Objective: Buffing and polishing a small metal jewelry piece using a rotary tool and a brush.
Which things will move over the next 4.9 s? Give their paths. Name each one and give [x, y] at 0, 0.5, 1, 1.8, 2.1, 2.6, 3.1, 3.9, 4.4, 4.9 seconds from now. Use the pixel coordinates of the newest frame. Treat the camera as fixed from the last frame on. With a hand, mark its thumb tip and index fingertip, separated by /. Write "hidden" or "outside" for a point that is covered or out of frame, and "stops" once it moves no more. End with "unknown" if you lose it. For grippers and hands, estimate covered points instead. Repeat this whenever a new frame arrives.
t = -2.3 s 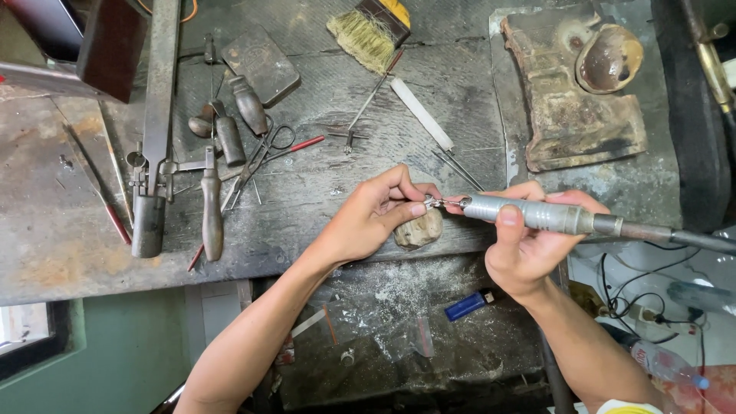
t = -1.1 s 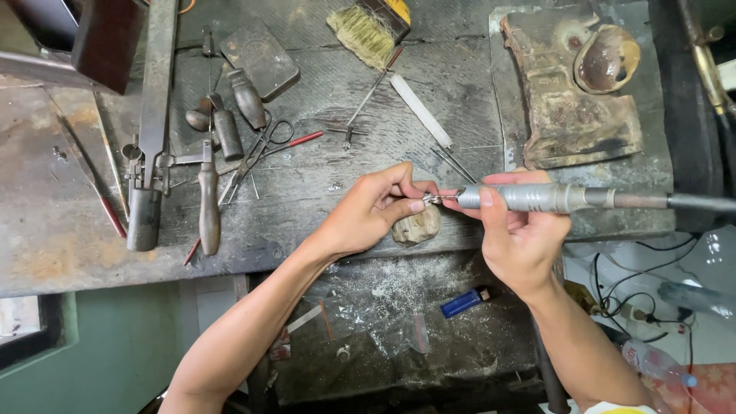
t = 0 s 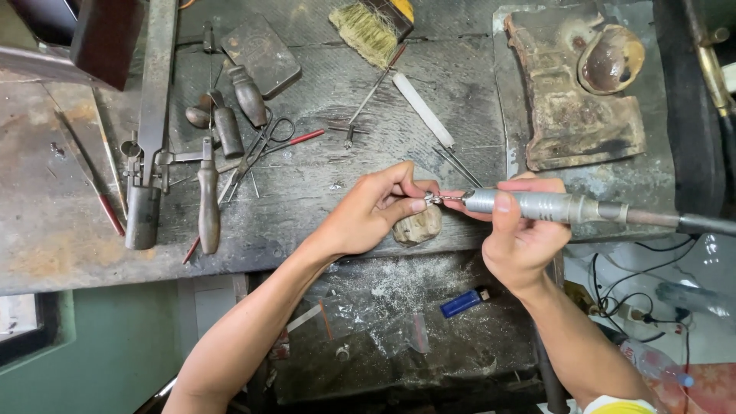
right hand: [514, 191]/[509, 187] [512, 189]/[506, 187] [496, 188]/[498, 185] [486, 186]/[481, 183] [487, 187]/[485, 183] [522, 193]/[517, 186] [502, 199]/[503, 194] [464, 196]/[474, 187] [486, 190]/[487, 185] [483, 191]/[485, 185]

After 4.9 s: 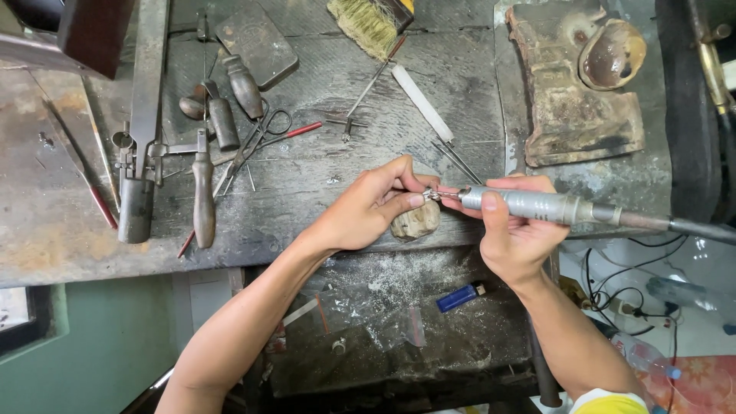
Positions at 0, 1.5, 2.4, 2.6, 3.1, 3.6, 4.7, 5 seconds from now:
right hand: [483, 187]/[484, 181] [468, 194]/[468, 182] [478, 194]/[479, 181] [475, 193]/[476, 183] [466, 196]/[470, 182] [463, 194]/[467, 182] [471, 196]/[473, 184] [461, 196]/[466, 184]

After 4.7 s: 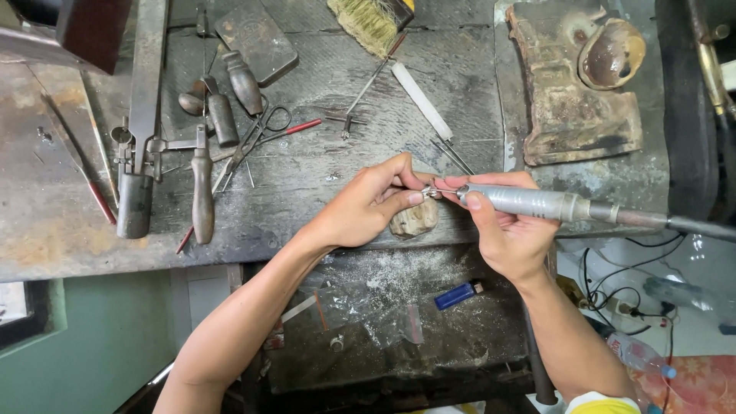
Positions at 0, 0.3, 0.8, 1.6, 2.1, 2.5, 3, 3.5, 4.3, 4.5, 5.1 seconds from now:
silver rotary tool handpiece: [530, 202] [526, 202] [529, 201] [557, 196] [547, 195] [538, 195] [532, 197] [530, 197] [542, 184] [562, 159] [577, 100]
small silver ring: [429, 191] [429, 191] [430, 191] [428, 191] [426, 190] [423, 189] [428, 197] [426, 195] [421, 186] [417, 184] [383, 268]
left hand: [422, 194]/[422, 189] [423, 194]/[422, 191] [420, 197]/[418, 190] [420, 195]/[419, 189] [420, 195]/[416, 180] [429, 204]/[416, 178] [431, 204]/[434, 192] [430, 205]/[430, 192] [421, 189]/[427, 174] [413, 183]/[422, 166] [392, 289]/[394, 256]
right hand: [470, 193]/[472, 181] [460, 194]/[464, 181] [459, 193]/[464, 180] [516, 186]/[520, 161] [512, 190]/[511, 164] [504, 193]/[503, 166] [494, 196]/[500, 170] [493, 196]/[496, 171] [510, 179]/[512, 158] [544, 159]/[516, 144] [443, 92]/[448, 55]

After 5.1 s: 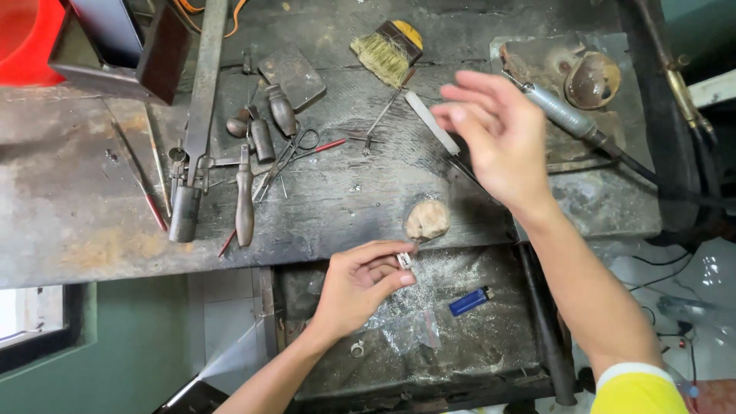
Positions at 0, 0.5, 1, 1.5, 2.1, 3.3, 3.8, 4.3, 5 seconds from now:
small silver ring: [405, 261] [396, 274] hidden hidden [385, 276] [429, 245] [434, 248] [431, 247] [423, 221]
yellow-handled bristle brush: [388, 52] [387, 39] [400, 312] [401, 309] [451, 237] [459, 54] stops
left hand: [413, 279]/[414, 251] [404, 289]/[401, 254] [371, 294]/[405, 291] [363, 302]/[386, 290] [393, 289]/[392, 265] [435, 261]/[433, 238] [439, 254]/[438, 237] [437, 254]/[436, 237] [406, 238]/[422, 234]
right hand: [453, 109]/[455, 81] [389, 47]/[402, 6] [405, 317]/[412, 298] [408, 317]/[415, 299] [461, 253]/[464, 248] [463, 228]/[459, 221] [445, 252]/[440, 253] [442, 246]/[441, 256] [457, 246]/[459, 246]

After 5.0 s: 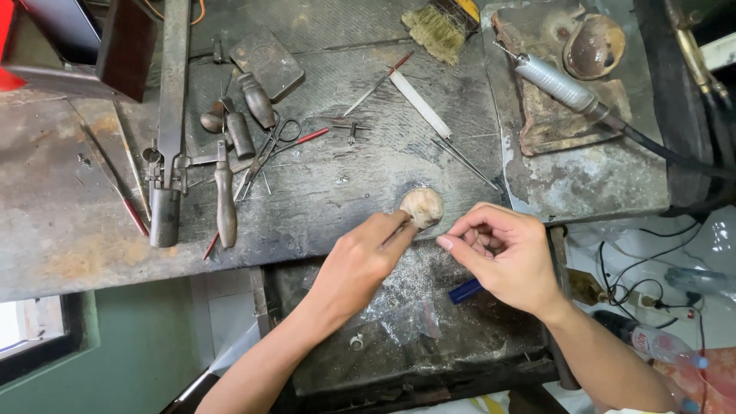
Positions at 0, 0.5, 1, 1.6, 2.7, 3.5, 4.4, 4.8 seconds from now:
silver rotary tool handpiece: [557, 86] [557, 86] [561, 88] [576, 82] [532, 208] [524, 204] stops
small silver ring: [411, 213] [406, 195] [430, 194] stops
left hand: [395, 232]/[411, 227] [403, 198]/[408, 181] [422, 194]/[431, 183] [419, 193]/[425, 187] [419, 191]/[416, 195] [420, 193]/[410, 196] stops
right hand: [448, 238]/[450, 238] [481, 213]/[480, 233] [535, 114]/[546, 96] [564, 95]/[574, 82] [499, 208]/[540, 198] [493, 204]/[531, 192] stops

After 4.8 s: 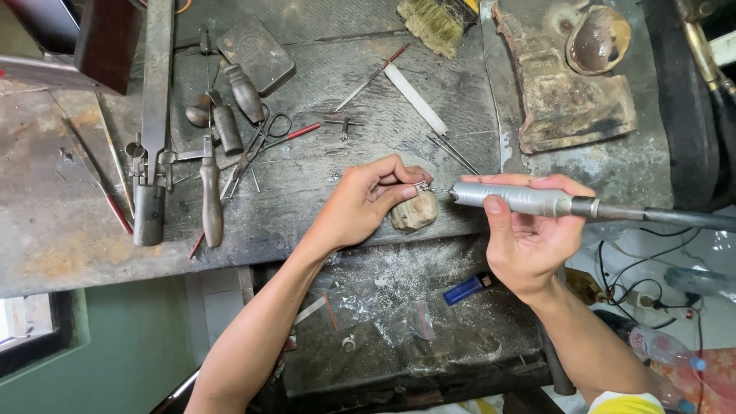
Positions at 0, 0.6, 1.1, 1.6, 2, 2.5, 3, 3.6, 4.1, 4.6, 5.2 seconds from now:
right hand: [490, 199]/[529, 187] [489, 198]/[530, 185] [489, 201]/[528, 187] [485, 194]/[550, 195] [481, 191]/[522, 173] [474, 196]/[517, 181] [473, 196]/[517, 183] [482, 193]/[523, 181] [493, 195]/[540, 186] [484, 199]/[530, 190] [463, 199]/[506, 183]

